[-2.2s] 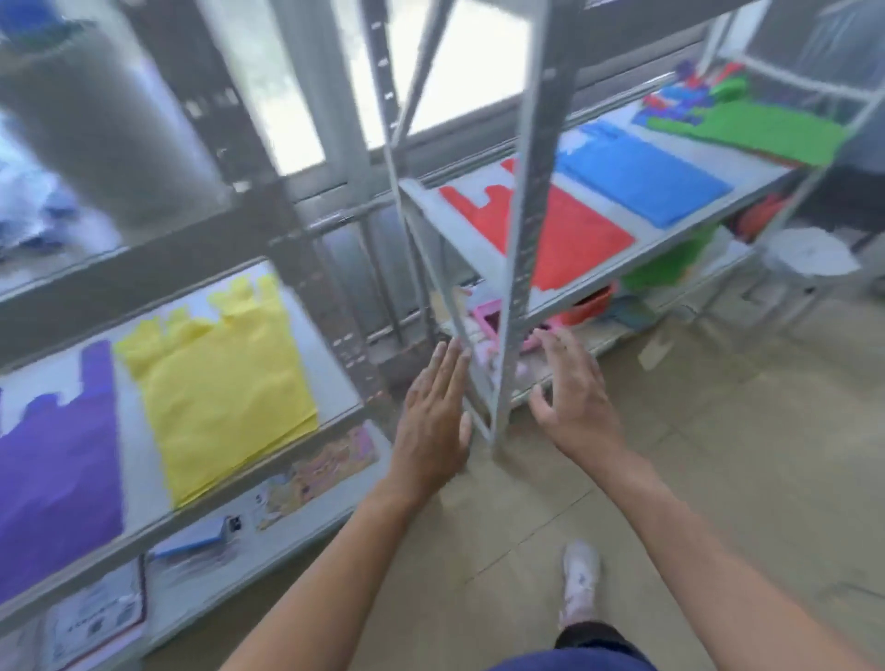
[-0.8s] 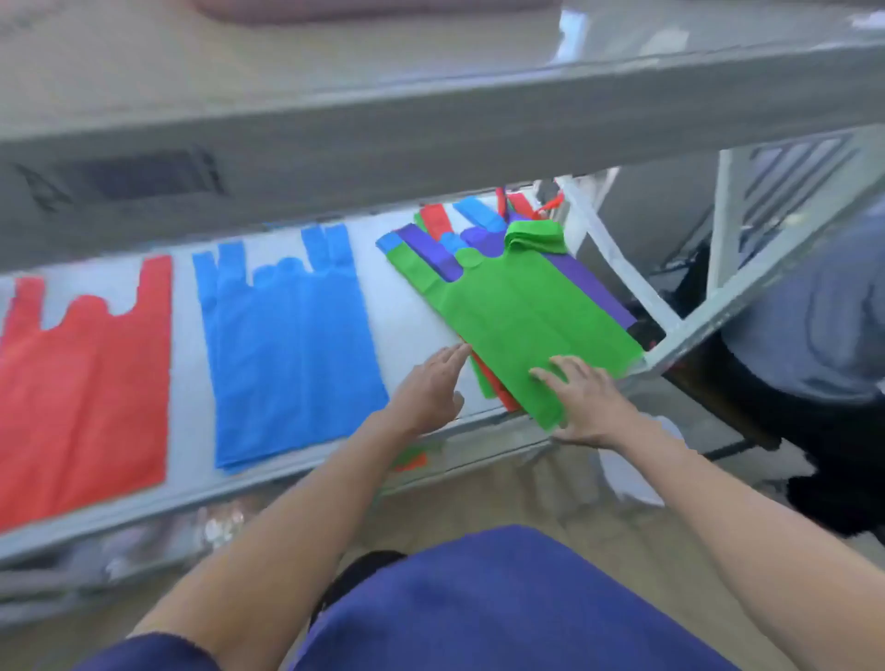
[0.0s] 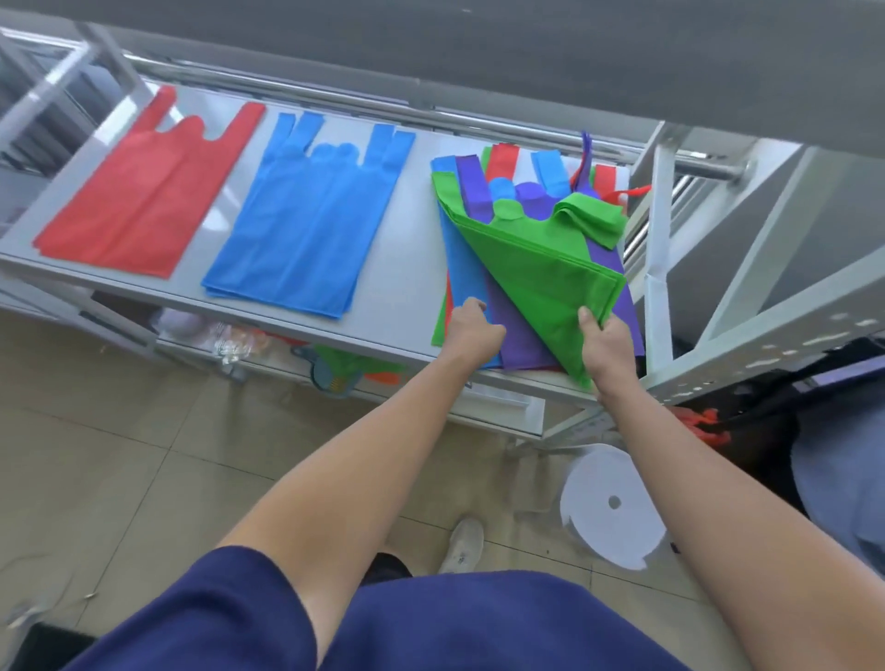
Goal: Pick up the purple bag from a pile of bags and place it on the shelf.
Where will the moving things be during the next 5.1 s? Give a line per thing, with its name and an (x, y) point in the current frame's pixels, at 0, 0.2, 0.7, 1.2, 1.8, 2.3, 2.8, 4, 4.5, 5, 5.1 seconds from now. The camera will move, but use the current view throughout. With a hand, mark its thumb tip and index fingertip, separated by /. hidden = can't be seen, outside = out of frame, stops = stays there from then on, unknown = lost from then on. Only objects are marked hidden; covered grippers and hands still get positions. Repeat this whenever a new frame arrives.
purple fabric bag: (520, 325) (528, 298) (542, 290) (520, 276) (504, 274) (433, 300) (410, 305) (130, 415) outside outside outside
green fabric bag: (539, 277) (564, 259) (565, 255) (512, 305) (497, 324) (540, 295) (545, 299) (531, 296) stops
left hand: (494, 329)/(482, 311) (513, 322)/(487, 307) (532, 303)/(495, 292) (470, 314)/(455, 304) (438, 322)/(453, 308) (384, 313)/(399, 284) (397, 280)/(411, 282) (3, 473)/(26, 437) outside outside outside
right hand: (582, 305)/(574, 321) (619, 284)/(609, 283) (616, 293)/(602, 291) (518, 390)/(492, 343) (527, 299)/(565, 297) (595, 263)/(605, 243) (600, 274)/(611, 248) (177, 358)/(172, 347) outside outside outside

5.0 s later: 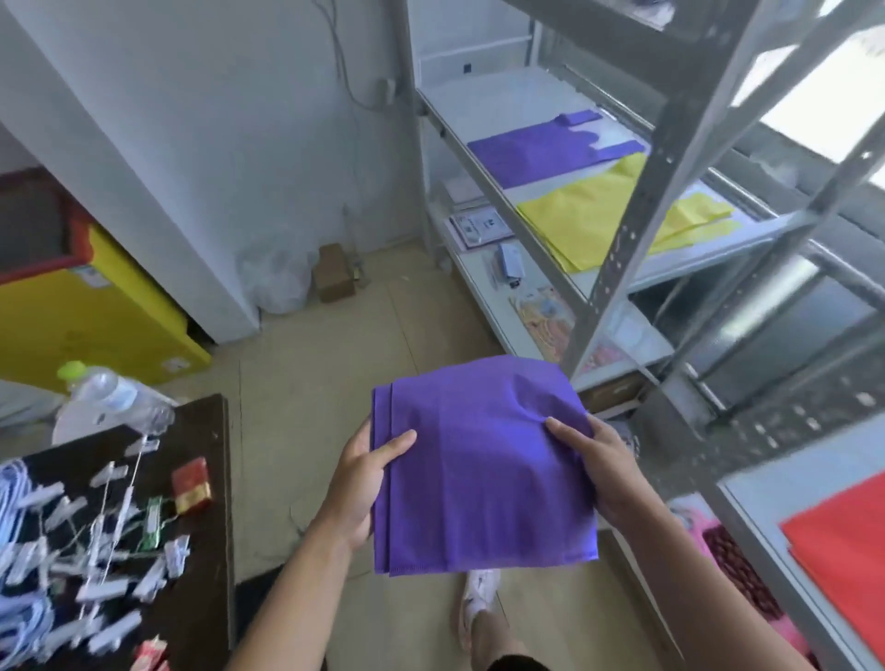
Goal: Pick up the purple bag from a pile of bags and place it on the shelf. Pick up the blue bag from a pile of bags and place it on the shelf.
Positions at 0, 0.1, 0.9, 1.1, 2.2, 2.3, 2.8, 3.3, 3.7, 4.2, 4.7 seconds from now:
purple fabric bag: (484, 461) (471, 422) (471, 200) (517, 163) (552, 187) (550, 187) (549, 172) (549, 172) hidden hidden hidden
left hand: (414, 435)/(414, 413) (407, 370)/(408, 354) (426, 108)/(436, 108) (466, 74)/(479, 78) (499, 127)/(511, 121) (499, 129)/(505, 109) (487, 144)/(518, 110) (537, 272)/(602, 251) (682, 549)/(827, 572) outside outside
right hand: (548, 425)/(540, 418) (528, 365)/(521, 364) (479, 145)/(482, 143) (507, 114)/(515, 119) (544, 150)/(561, 152) (542, 152)/(567, 152) (500, 145)/(541, 113) (538, 296)/(599, 295) outside unknown

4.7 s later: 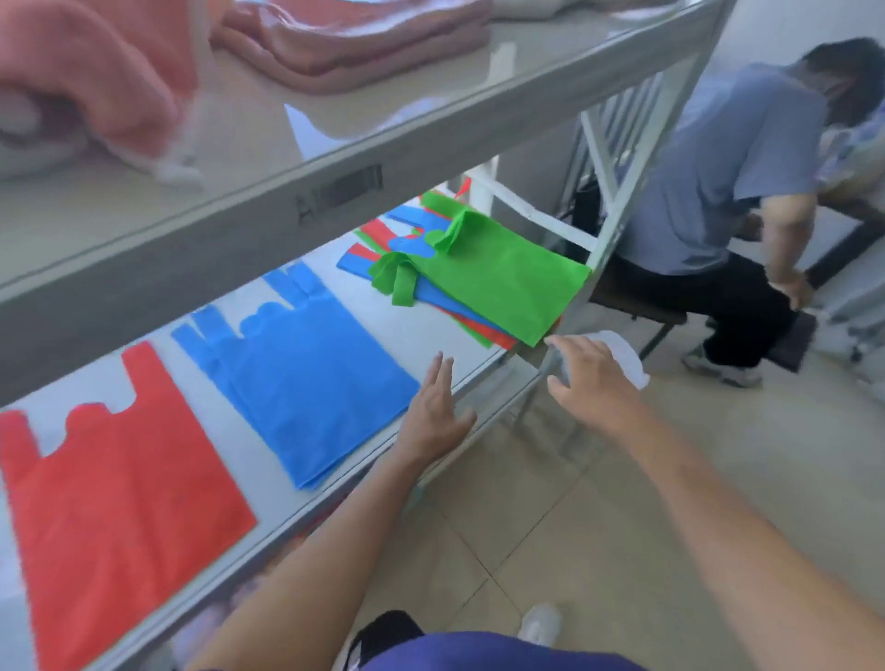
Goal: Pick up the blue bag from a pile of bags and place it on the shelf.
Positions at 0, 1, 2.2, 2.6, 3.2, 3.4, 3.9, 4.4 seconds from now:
blue fabric bag: (440, 297) (440, 297) (477, 309) (479, 312) (474, 294) (470, 290) (468, 305) (449, 314)
green fabric bag: (501, 274) (497, 269) (487, 257) (486, 261) (489, 255) (494, 246) (497, 270) (484, 301)
left hand: (470, 411)/(447, 357) (512, 332)/(499, 329) (502, 313)/(499, 323) (506, 317)/(489, 332) (489, 289)/(491, 297) (488, 294)/(487, 295) (496, 300)/(492, 304) (476, 313)/(476, 319)
right hand: (553, 375)/(551, 336) (534, 293)/(548, 297) (527, 275)/(533, 291) (525, 270)/(530, 285) (529, 262)/(533, 273) (536, 250)/(541, 258) (552, 300)/(522, 289) (498, 251)/(484, 238)

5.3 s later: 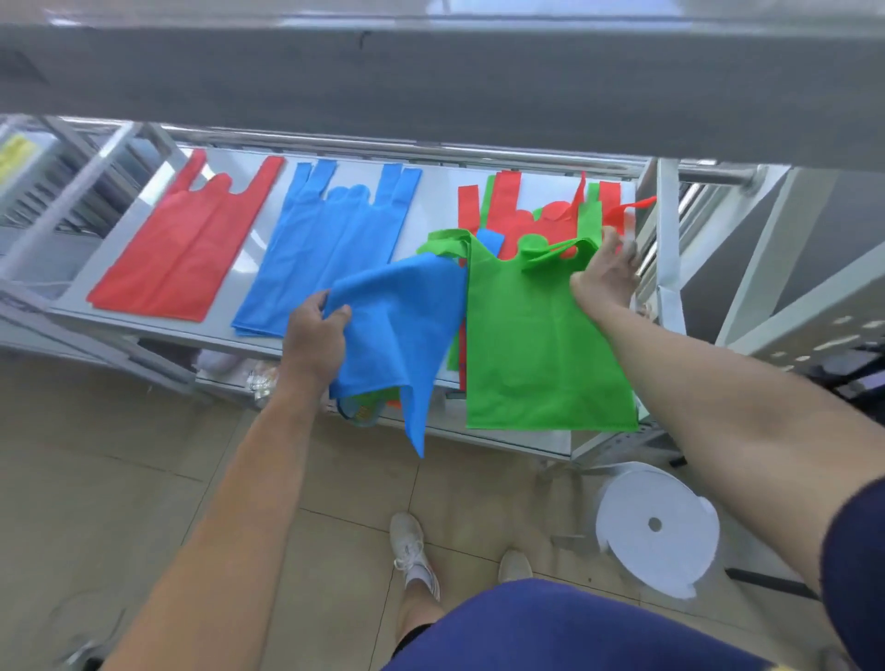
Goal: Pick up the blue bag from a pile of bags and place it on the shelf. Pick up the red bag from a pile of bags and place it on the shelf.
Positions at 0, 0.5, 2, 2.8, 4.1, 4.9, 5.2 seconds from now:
blue fabric bag: (398, 325) (336, 313) (328, 262) stops
red fabric bag: (528, 228) (528, 228) (528, 228) (528, 228) (504, 324) (483, 336) (477, 299)
green fabric bag: (542, 336) (546, 329) (546, 329) (546, 329) (551, 299) (529, 327) (521, 349)
left hand: (351, 308)/(360, 303) (244, 320)/(261, 320) (279, 277)/(254, 272) (482, 401)/(465, 418) (487, 321)/(475, 334) (473, 325)/(470, 317) (463, 316)/(454, 314)
right hand: (589, 280)/(603, 239) (376, 348)/(374, 340) (380, 287)/(400, 264) (502, 416)/(520, 379) (588, 342)/(577, 358) (589, 278)/(573, 281) (564, 295)/(594, 281)

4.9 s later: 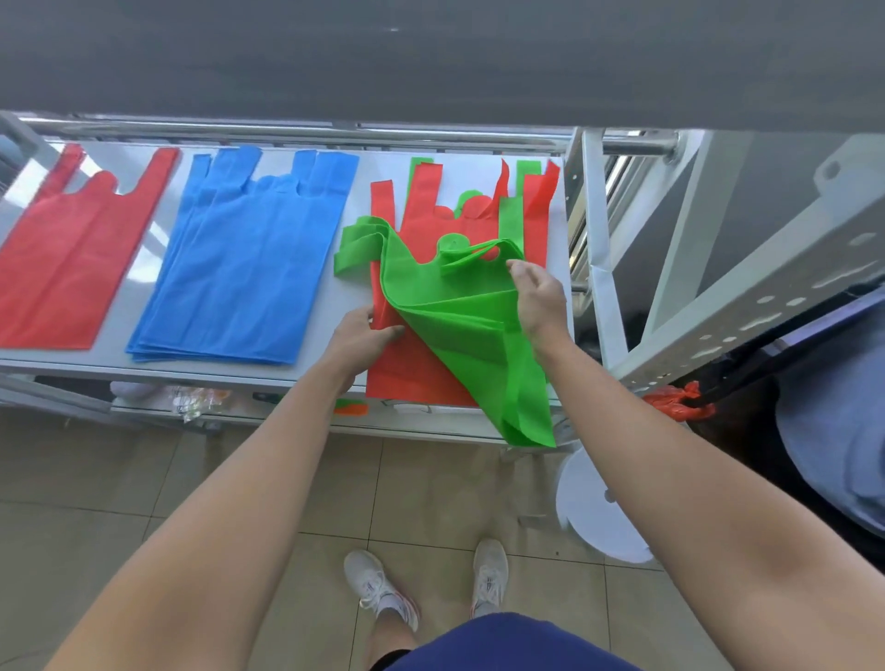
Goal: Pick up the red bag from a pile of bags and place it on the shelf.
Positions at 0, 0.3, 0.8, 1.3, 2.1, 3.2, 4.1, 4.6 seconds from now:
red fabric bag: (422, 332) (412, 293) (354, 318) (288, 314) (278, 337) (86, 425) (128, 264) (109, 270)
green fabric bag: (467, 318) (464, 341) (490, 295) (478, 292) (474, 296) stops
left hand: (404, 324)/(401, 315) (393, 315)/(385, 313) (307, 309)/(312, 306) (223, 259)/(229, 250) (211, 304)/(235, 292) outside outside outside
right hand: (520, 264)/(505, 267) (499, 283)/(530, 264) (548, 242)/(553, 223) (509, 266)/(547, 203) (495, 285)/(525, 289) (26, 415)/(33, 383) (105, 268)/(127, 257) (85, 279)/(99, 242)

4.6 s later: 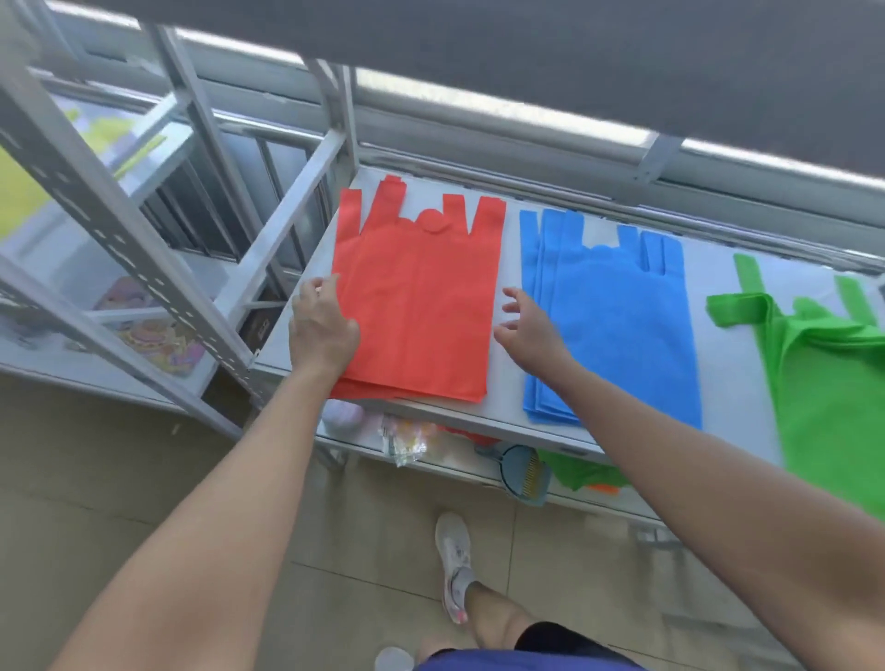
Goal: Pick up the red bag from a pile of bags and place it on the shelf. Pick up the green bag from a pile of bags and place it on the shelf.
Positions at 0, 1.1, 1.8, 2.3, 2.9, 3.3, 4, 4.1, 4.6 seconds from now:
red fabric bag: (415, 304) (379, 291) stops
green fabric bag: (832, 401) (832, 401) (839, 426) (828, 473) (807, 473) stops
left hand: (341, 323)/(335, 283) (779, 446)/(787, 396) (809, 397)/(809, 375) (820, 460)/(810, 451) (774, 389)/(737, 354) (792, 363)/(744, 314) (780, 385)/(751, 337) stops
right hand: (500, 328)/(504, 291) outside outside outside (874, 395)/(872, 367) outside outside outside outside

